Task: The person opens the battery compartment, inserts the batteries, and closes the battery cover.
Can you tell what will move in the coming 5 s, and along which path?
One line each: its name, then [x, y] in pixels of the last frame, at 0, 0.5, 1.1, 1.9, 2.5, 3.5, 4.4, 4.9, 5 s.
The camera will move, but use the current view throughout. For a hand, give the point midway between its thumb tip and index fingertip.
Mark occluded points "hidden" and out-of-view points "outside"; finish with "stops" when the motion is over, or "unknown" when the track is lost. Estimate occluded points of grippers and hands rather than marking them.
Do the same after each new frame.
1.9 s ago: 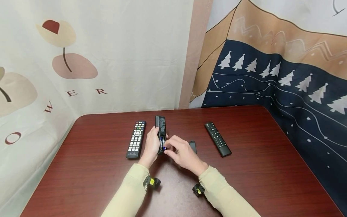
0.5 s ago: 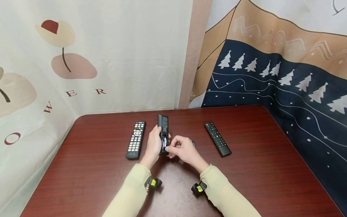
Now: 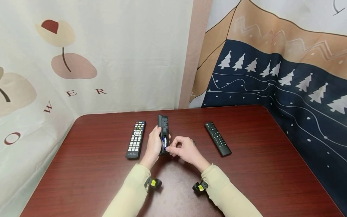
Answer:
black battery cover: [194, 143] hidden hidden hidden [192, 144] [191, 144] [187, 142] [184, 141] [183, 141]
right hand: [165, 150] [169, 144] [174, 142] [181, 142] [183, 144] [184, 145] [179, 141] [177, 139] [176, 139]

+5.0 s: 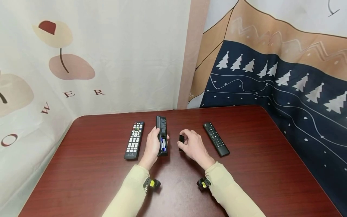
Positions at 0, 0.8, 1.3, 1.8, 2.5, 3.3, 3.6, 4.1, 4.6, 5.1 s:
black battery cover: [182, 142] [177, 142] [175, 143] [173, 143] [170, 144] [168, 144] stops
right hand: [174, 140] [171, 139] [168, 140] [167, 140] [164, 141] stops

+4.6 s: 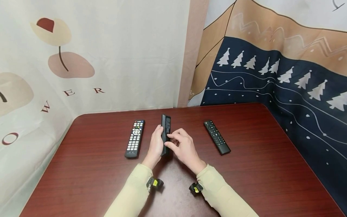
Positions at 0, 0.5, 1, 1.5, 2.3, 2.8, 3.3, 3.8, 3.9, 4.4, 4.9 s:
black remote with dark buttons: [165, 134] [165, 134] [163, 134] [158, 134] [148, 136] [139, 138] [131, 139] [124, 139] [123, 140] [119, 141] [117, 143]
left hand: [158, 126] [158, 126] [157, 128] [154, 126] [144, 129] [135, 130] [128, 132] [120, 134] [119, 134] [116, 136] [114, 138]
right hand: [161, 140] [162, 139] [164, 138] [167, 137] [171, 136] [175, 136] [177, 136] [181, 135] [181, 135] [183, 134] [185, 133]

